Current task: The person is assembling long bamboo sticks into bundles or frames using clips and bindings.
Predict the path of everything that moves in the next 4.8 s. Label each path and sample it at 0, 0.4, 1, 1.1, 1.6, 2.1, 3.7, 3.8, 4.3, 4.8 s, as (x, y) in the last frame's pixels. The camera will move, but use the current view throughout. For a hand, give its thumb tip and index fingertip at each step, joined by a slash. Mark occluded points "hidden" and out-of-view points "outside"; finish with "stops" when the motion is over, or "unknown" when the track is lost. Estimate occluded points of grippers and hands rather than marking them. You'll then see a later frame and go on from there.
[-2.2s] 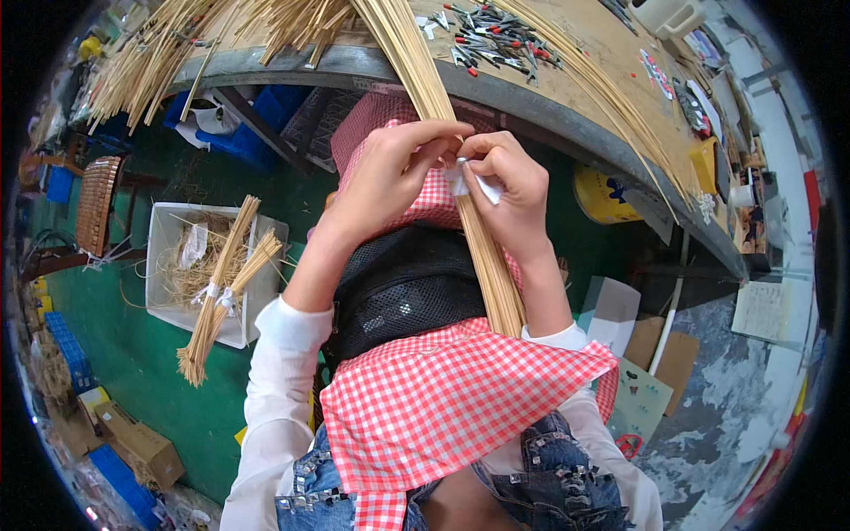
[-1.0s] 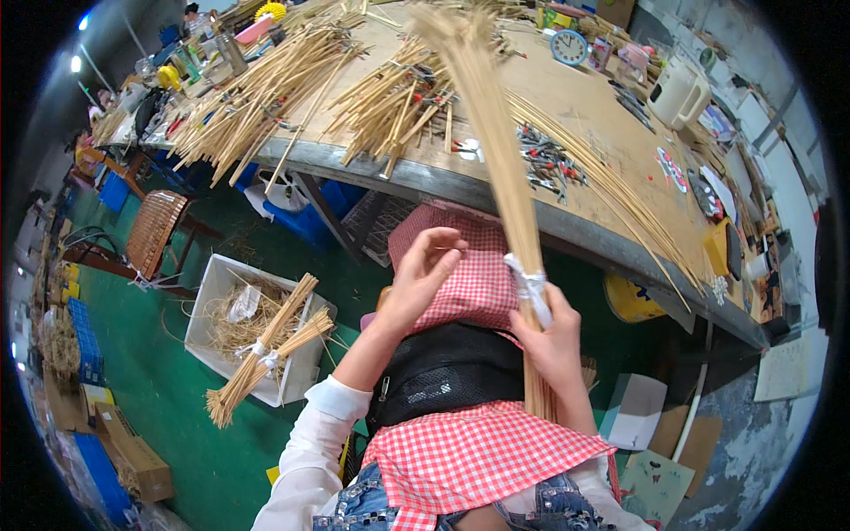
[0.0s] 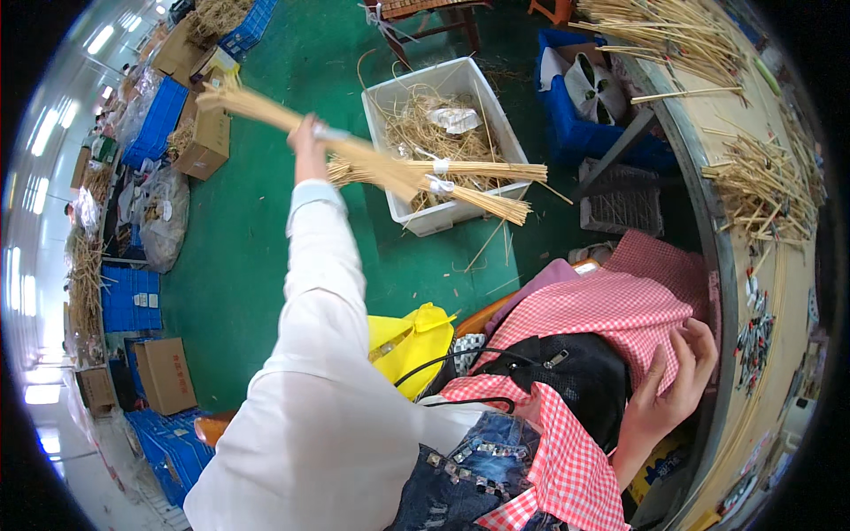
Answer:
bamboo stick bundle tied with white strip: (329, 137) (287, 260) (320, 274) stops
bamboo stick bundle tied with white strip: (441, 187) (441, 187) (450, 190) (456, 192) (432, 186) (397, 209) (334, 277) stops
bamboo stick bundle tied with white strip: (440, 167) (440, 167) (440, 167) (440, 167) (440, 167) (440, 167) (440, 167) (457, 149) (436, 110) (288, 146)
left hand: (312, 111)/(309, 116) (282, 210)/(263, 210) (439, 170)/(441, 172) (445, 175)/(447, 176) (430, 174)/(428, 171) (407, 199)/(393, 203) (411, 169)/(405, 166) (447, 154)/(449, 157) (446, 122)/(442, 118) (296, 161)/(284, 159)
right hand: (665, 346)/(677, 329) (614, 309)/(620, 292) (584, 315)/(586, 302) (584, 317)/(588, 306) (578, 313)/(582, 302) (574, 316)/(579, 305) (566, 314)/(570, 305) (567, 316)/(571, 306) (563, 324)/(568, 319) (570, 320)/(573, 309)

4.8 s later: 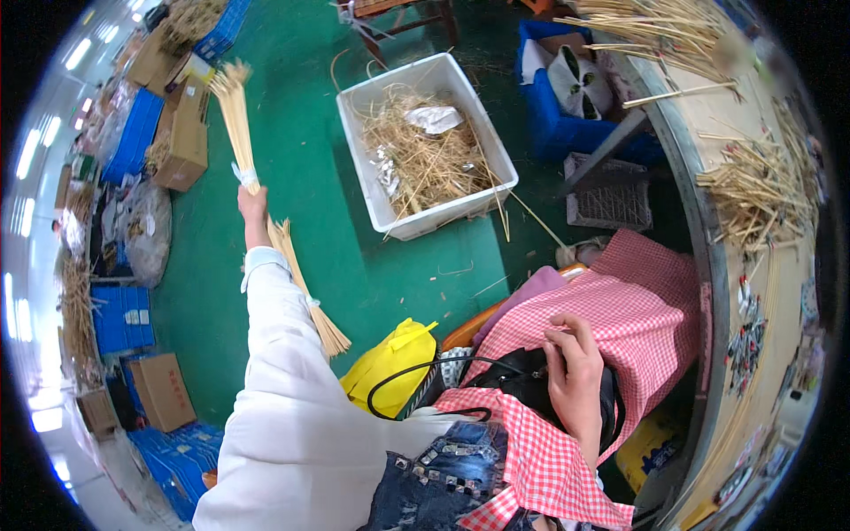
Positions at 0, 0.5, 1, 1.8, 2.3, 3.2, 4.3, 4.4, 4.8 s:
bamboo stick bundle tied with white strip: (248, 178) (313, 293) (407, 135) hidden hidden hidden hidden hidden hidden
red-handled shears: outside outside outside outside outside (752, 64) hidden hidden hidden
left hand: (260, 187)/(249, 186) (293, 263)/(266, 250) outside outside outside (724, 23)/(721, 26) (780, 238)/(782, 243) (782, 241)/(784, 246) (813, 225)/(818, 232)
right hand: (547, 345)/(550, 335) (559, 339)/(566, 324) (662, 155)/(684, 127) (638, 131)/(660, 116) (630, 135)/(654, 116) (648, 137)/(659, 118) (678, 401)/(673, 394) (678, 399)/(672, 392) (681, 411)/(676, 405)

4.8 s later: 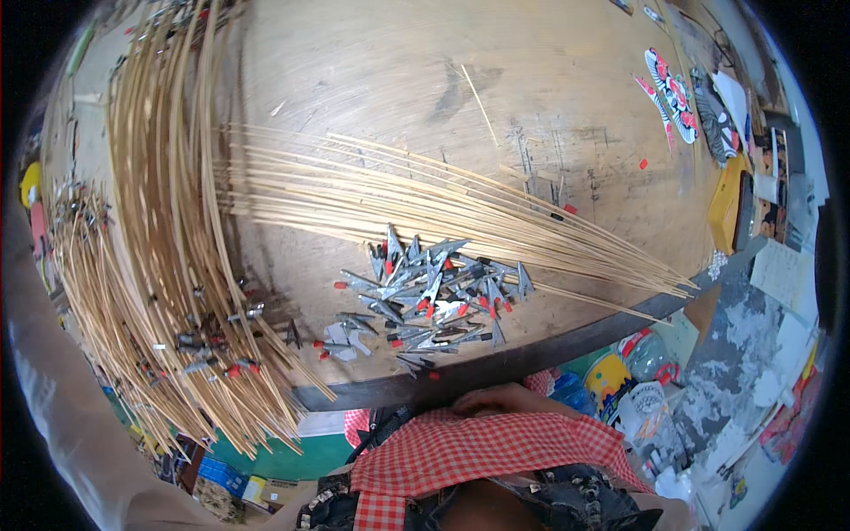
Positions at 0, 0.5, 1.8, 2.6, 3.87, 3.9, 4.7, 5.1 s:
loose bunch of long bamboo sticks: (458, 215) (511, 200) (560, 180) (685, 226) (571, 380) (561, 384) (563, 198) (561, 133)
left hand: outside outside (427, 441)/(435, 441) (343, 117)/(353, 97) (522, 413)/(513, 402) (520, 417)/(508, 396) (516, 363)/(527, 345) (508, 376)/(520, 363)
right hand: (479, 421)/(469, 422) (610, 277)/(636, 250) (638, 285)/(644, 276) (647, 341)/(638, 345) (562, 421)/(553, 417) (553, 424)/(543, 419) (593, 253)/(601, 241) (613, 211)/(613, 219)

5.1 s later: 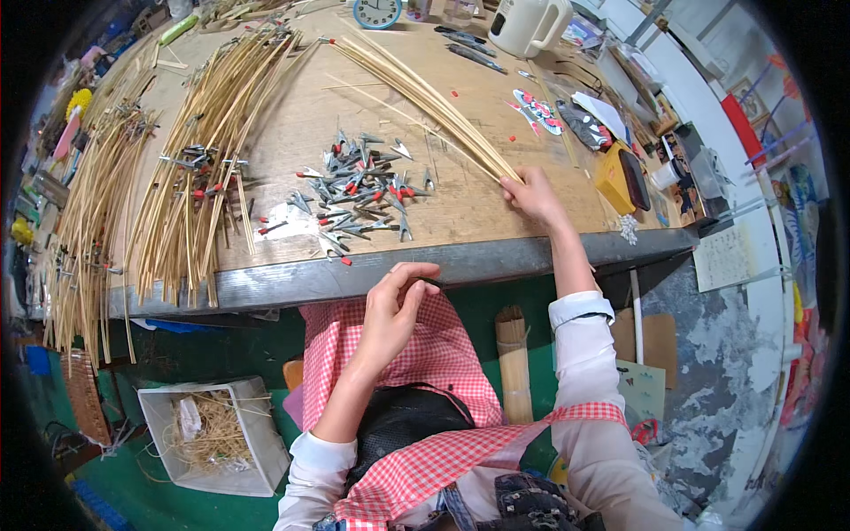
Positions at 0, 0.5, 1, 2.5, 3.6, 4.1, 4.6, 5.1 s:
loose bunch of long bamboo sticks: (452, 122) (484, 153) (499, 190) stops
few thin bamboo sticks: hidden hidden hidden (539, 168) (306, 263) (319, 290) (301, 292) (294, 263)
left hand: (422, 283)/(432, 270) (424, 282)/(436, 271) (476, 203)/(470, 183) (385, 323)/(386, 289) (351, 312)/(361, 303) (354, 314)/(361, 305) (347, 324)/(354, 319) (361, 320)/(368, 312)
right hand: (502, 178)/(507, 189) (507, 185)/(509, 195) (503, 209)/(498, 212) (555, 188)/(551, 194) (404, 343)/(394, 354) (417, 354)/(414, 342) (524, 247)/(527, 239) (544, 252)/(544, 251)

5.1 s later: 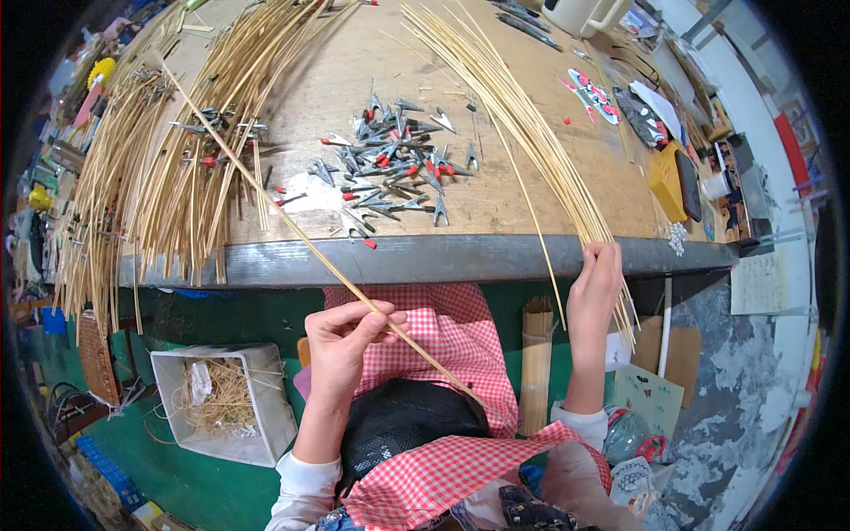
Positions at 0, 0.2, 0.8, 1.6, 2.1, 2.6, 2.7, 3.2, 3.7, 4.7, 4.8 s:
few thin bamboo sticks: (308, 243) (300, 231) (292, 207) (329, 230) (434, 261) (668, 202) (634, 180) (548, 185) (503, 162) (448, 281) (437, 279)
left hand: (380, 312)/(389, 303) (381, 303)/(389, 297) (365, 273)/(376, 262) (368, 273)/(379, 263) (437, 281)/(446, 268) (677, 185)/(685, 160) (648, 196)/(652, 171) (516, 219)/(520, 193) (489, 185)/(494, 169) (393, 325)/(393, 310) (380, 331)/(382, 313)
right hand: (591, 254)/(591, 253) (567, 274)/(566, 278) (484, 348)/(483, 350) (484, 350)/(484, 354) (460, 342)/(463, 328) (618, 205)/(618, 172) (567, 210)/(559, 191) (495, 227)/(490, 215) (475, 244)/(471, 240) (439, 268)/(448, 291) (433, 261)/(437, 294)

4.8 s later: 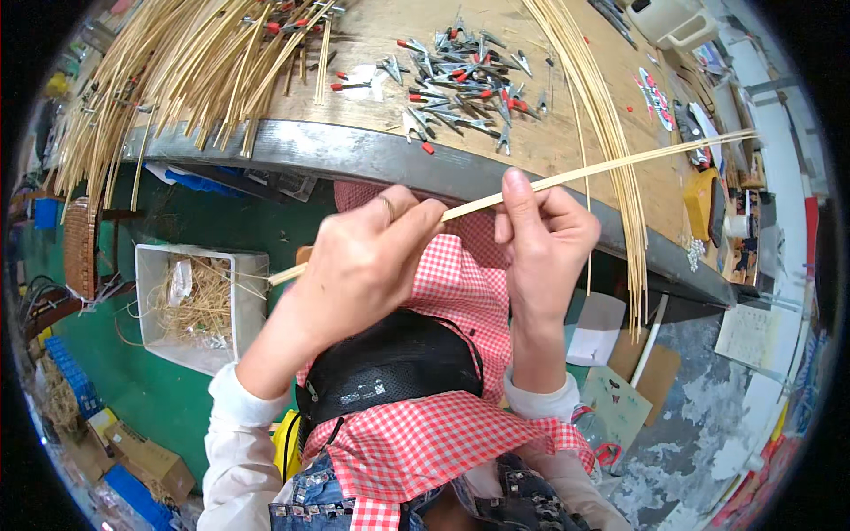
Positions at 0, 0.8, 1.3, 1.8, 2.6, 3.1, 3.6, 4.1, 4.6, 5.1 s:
few thin bamboo sticks: (511, 194) (418, 176) (434, 181) (442, 202) (413, 238) (416, 177) (376, 248) (377, 267) (343, 248) (343, 258)
small metal spring clip: hidden (529, 152) (509, 165) (446, 228) (380, 282) hidden hidden hidden hidden hidden
small metal spring clip: hidden hidden hidden hidden hidden hidden hidden hidden (494, 145) (412, 246)
left hand: (430, 236)/(442, 215) (368, 224)/(378, 223) (382, 231)/(391, 227) (397, 240)/(404, 235) (349, 292)/(356, 292) (405, 194)/(409, 162) (355, 265)/(357, 250) (370, 271)/(378, 282) (347, 252)/(349, 243) (365, 252)/(365, 243)
right hand: (513, 175)/(506, 210) (539, 169)/(542, 164) (517, 178)/(530, 162) (453, 237)/(447, 223) (456, 217)/(437, 199) (325, 273)/(317, 273) (498, 185)/(492, 168) (405, 244)/(400, 233) (508, 160)/(506, 148) (425, 250)/(404, 232)

